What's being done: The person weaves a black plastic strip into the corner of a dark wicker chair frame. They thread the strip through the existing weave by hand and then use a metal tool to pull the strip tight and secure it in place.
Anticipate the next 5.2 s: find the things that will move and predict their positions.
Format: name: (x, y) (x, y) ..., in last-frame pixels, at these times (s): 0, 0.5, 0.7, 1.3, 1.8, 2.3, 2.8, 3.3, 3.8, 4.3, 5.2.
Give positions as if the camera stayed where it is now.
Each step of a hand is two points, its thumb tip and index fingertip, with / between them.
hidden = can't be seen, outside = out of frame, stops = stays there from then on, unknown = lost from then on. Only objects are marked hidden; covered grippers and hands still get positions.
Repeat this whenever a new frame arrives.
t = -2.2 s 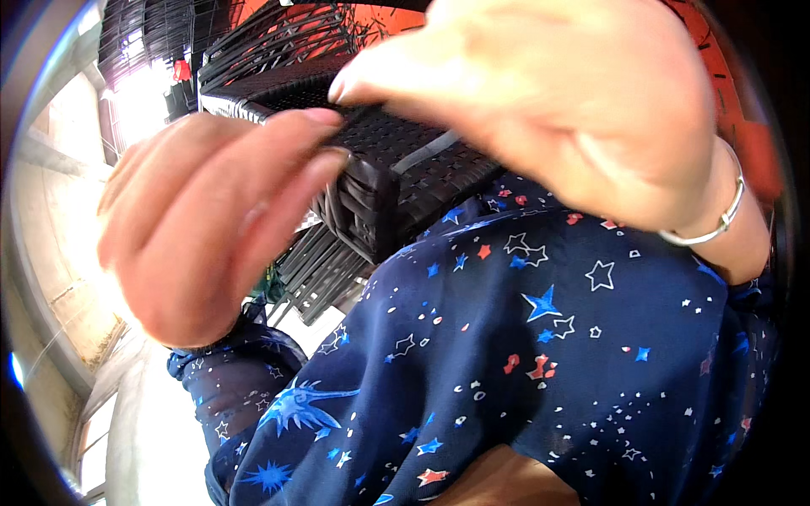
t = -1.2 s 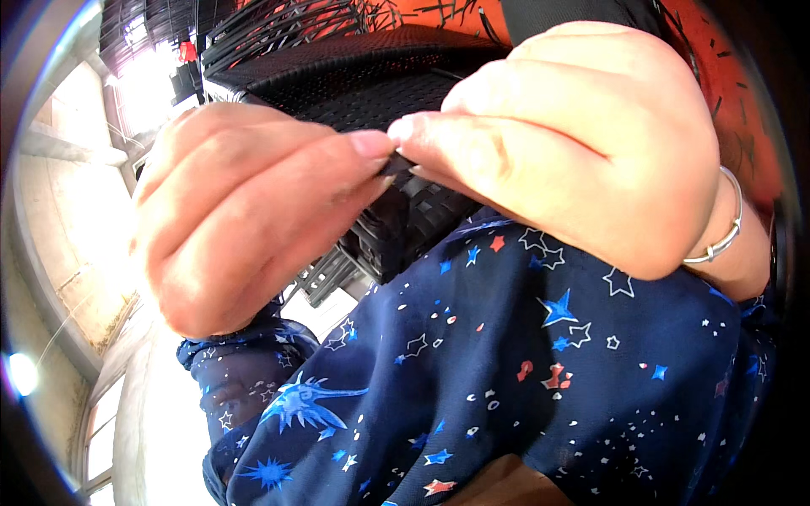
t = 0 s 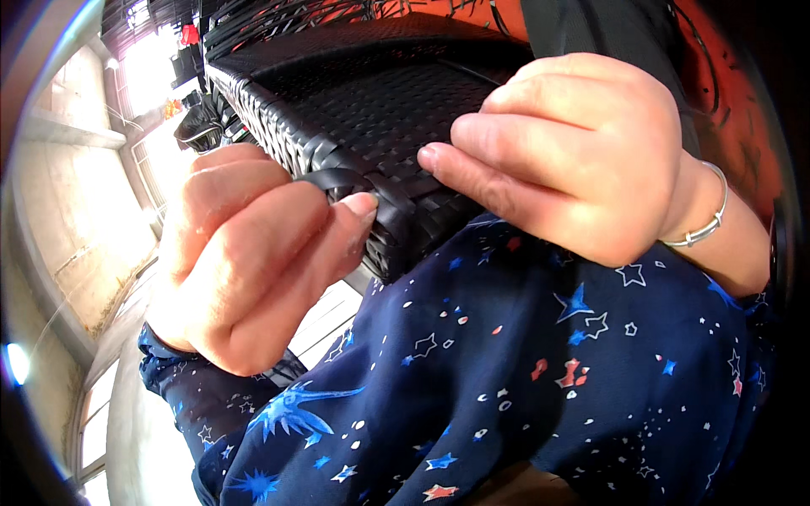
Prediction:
dark wicker chair frame: (367, 120) (370, 117) (374, 113) (368, 113) (372, 105) (377, 101) (395, 109) (375, 103) (402, 111) (385, 87) (397, 99)
black plastic strip: (332, 180) (326, 175) (330, 175) (351, 174) (336, 160) (395, 155) (417, 178) (388, 164) (394, 115) (412, 140) (434, 94)
left hand: (322, 213)/(367, 197) (340, 221)/(365, 204) (339, 217)/(365, 201) (342, 197)/(368, 188) (323, 171)/(319, 129) (337, 177)/(357, 133) (344, 181)/(370, 145) (320, 188)/(354, 153) (341, 126)/(359, 92) (391, 210)/(393, 107) (225, 45)/outside
right hand: (469, 176)/(462, 149) (450, 152)/(468, 152) (435, 156)/(455, 161) (479, 194)/(465, 172) (482, 181)/(465, 161) (488, 193)/(460, 160) (479, 183)/(456, 162) (483, 167)/(462, 153) (475, 125)/(454, 115) (463, 149)/(439, 131) (455, 49)/(462, 19)

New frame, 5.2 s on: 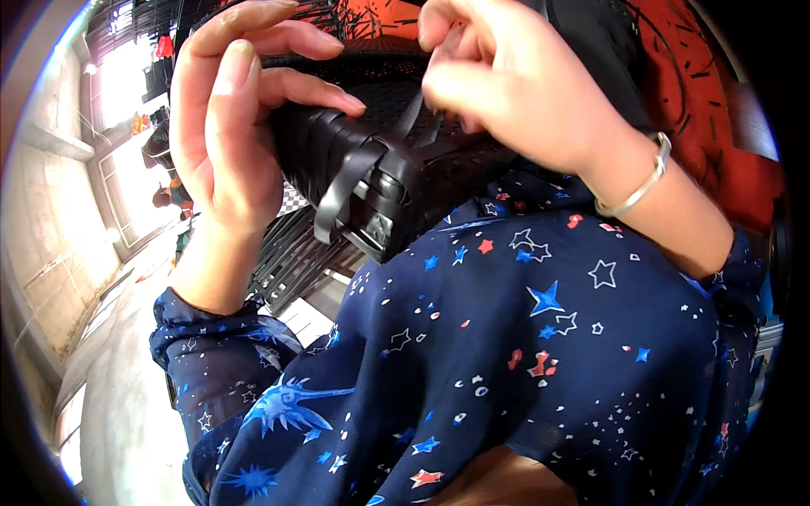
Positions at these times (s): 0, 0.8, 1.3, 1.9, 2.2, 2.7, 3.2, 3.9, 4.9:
dark wicker chair frame: (373, 126) (396, 92) (394, 108) (394, 100) (390, 109) (374, 126) (382, 123) (383, 127) (369, 123)
black plastic strip: (408, 120) (519, 50) (499, 91) (435, 141) (514, 138) (488, 141) (457, 153) (467, 125) hidden
left hand: (207, 68)/(273, 14) (255, 20)/outside (287, 59)/(323, 20) (343, 186)/(354, 95) (271, 172)/(330, 97) (334, 196)/(355, 145) (357, 212)/(372, 151) (364, 212)/(379, 160) (339, 73)/outside
right hand: (430, 77)/(437, 46) outside (524, 36)/outside (470, 132)/(460, 105) outside (546, 16)/(531, 8) (488, 145)/(493, 121) (475, 64)/(480, 85) unknown

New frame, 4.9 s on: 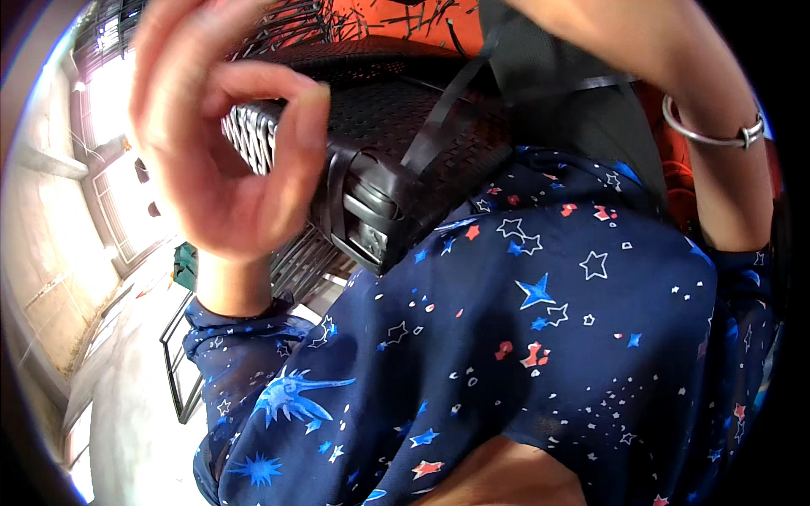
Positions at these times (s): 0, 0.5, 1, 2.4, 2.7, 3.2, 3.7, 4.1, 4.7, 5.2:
dark wicker chair frame: (367, 126) (367, 126) (367, 126) (367, 126) (367, 126) (432, 130) (450, 155) (434, 182) (390, 177) (349, 181)
black plastic strip: hidden (508, 95) (465, 108) (377, 137) (377, 176) (417, 203) (437, 216) (435, 238) (428, 232) (420, 220)
left hand: (313, 85)/outside (206, 49)/(205, 15) (286, 23)/outside (334, 142)/(346, 112) (339, 181)/(350, 140) (401, 217)/(401, 186) (426, 249)/(425, 221) (407, 248)/(426, 246) (386, 251)/(396, 237) (361, 245)/(385, 233)

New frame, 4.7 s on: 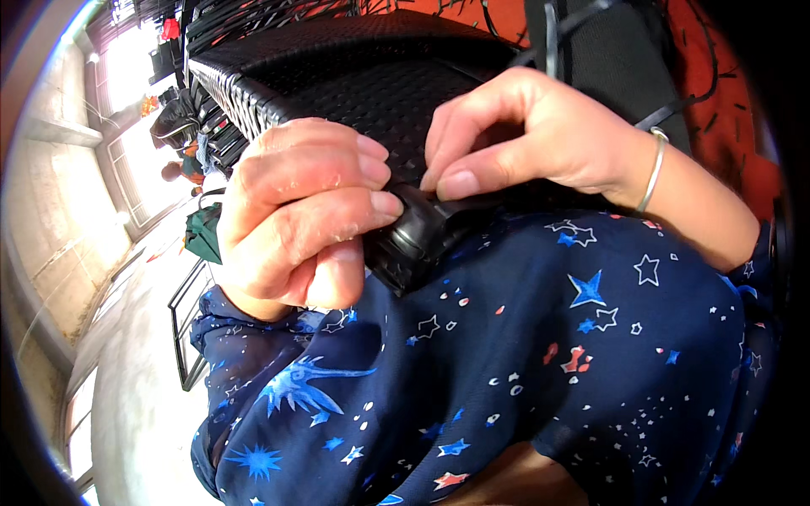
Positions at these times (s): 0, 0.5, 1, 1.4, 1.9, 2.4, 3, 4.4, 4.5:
dark wicker chair frame: (367, 104) (328, 101) (280, 110) (256, 95) (227, 6) (281, 121) (199, 164) (166, 298) (166, 298)
black plastic strip: (437, 202) (428, 186) (446, 187) (443, 163) (404, 111) outside (531, 92) stops
flat pointed metal tool: hidden hidden hidden hidden hidden hidden hidden (74, 286) (64, 272)
left hand: (370, 217)/(386, 198) (338, 207)/(368, 191) (320, 213)/(353, 197) (318, 201)/(347, 176) (304, 159)/(326, 105) (282, 201)/(279, 159) (301, 184)/(297, 154) (132, 75)/(90, 67) (139, 76)/(102, 67)
right hand: (453, 201)/(436, 188) (452, 182)/(418, 169) (468, 180)/(436, 178) (455, 159)/(424, 154) (435, 115)/(397, 86) unknown

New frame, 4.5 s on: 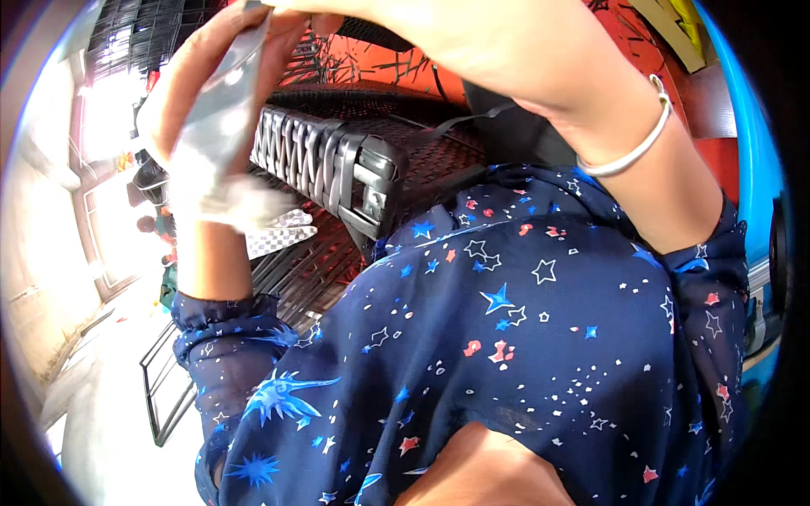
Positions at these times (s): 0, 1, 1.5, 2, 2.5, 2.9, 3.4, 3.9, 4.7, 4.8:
dark wicker chair frame: (361, 145) (356, 149) (350, 146) (352, 157) (345, 161) (340, 144) (348, 139) (355, 147) (337, 164) (333, 167)
black plastic strip: (456, 123) (420, 165) (418, 170) (419, 194) (405, 192) (415, 159) (424, 165) (412, 183) (385, 114) (397, 95)
flat pointed metal tool: (221, 108) (209, 157) (211, 165) (239, 165) (183, 141) (191, 174) (215, 219) (207, 206) (203, 193) (197, 195)
left hand: (256, 47)/(228, 21) (189, 159)/(231, 137) (184, 171)/(224, 147) (213, 195)/(253, 173) (140, 195)/(190, 215) (117, 199)/(184, 168) (209, 241)/(234, 181) (206, 237)/(241, 182) (169, 187)/(212, 183) (168, 189)/(211, 185)
right hand: outside/(326, 44) (465, 157)/(438, 148) (467, 162)/(431, 150) (461, 193)/(426, 169) (439, 192)/(400, 169) (445, 175)/(414, 147) (448, 178)/(424, 151) (453, 186)/(418, 160) (423, 142)/(400, 110) (419, 122)/(403, 90)

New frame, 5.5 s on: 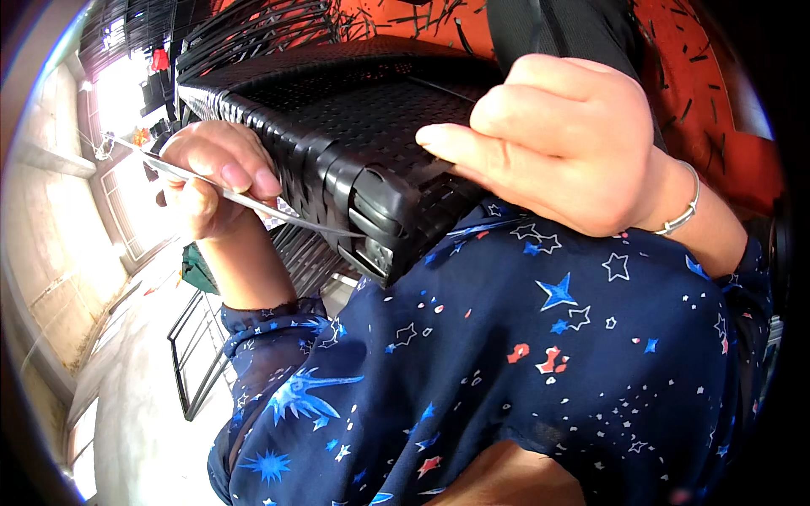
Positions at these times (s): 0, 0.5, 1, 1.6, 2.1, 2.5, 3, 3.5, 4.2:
dark wicker chair frame: (354, 133) (348, 138) (357, 119) (405, 110) (394, 115) (380, 145) (423, 180) (459, 135) (451, 123)
black plastic strip: (433, 168) (411, 170) (431, 158) (473, 157) (454, 158) (446, 190) (481, 231) (530, 215) (530, 172)
flat pointed metal tool: (225, 192) (234, 237) (253, 287) (312, 306) (291, 250) (221, 188) (301, 186) (305, 166) (309, 138)
left hand: (180, 205)/(228, 182) (170, 280)/(208, 219) (233, 348)/(225, 298) (342, 310)/(326, 301) (291, 282)/(293, 255) (197, 169)/(222, 144) (301, 174)/(333, 157) (308, 168)/(335, 131) (287, 118)/(325, 100)
right hand: (485, 158)/(442, 135) (440, 152)/(445, 144) (464, 146)/(446, 133) (503, 148)/(500, 139) (483, 148)/(489, 138) (465, 178)/(458, 168) (488, 230)/(481, 228) (529, 207)/(505, 205) (528, 139)/(507, 139)

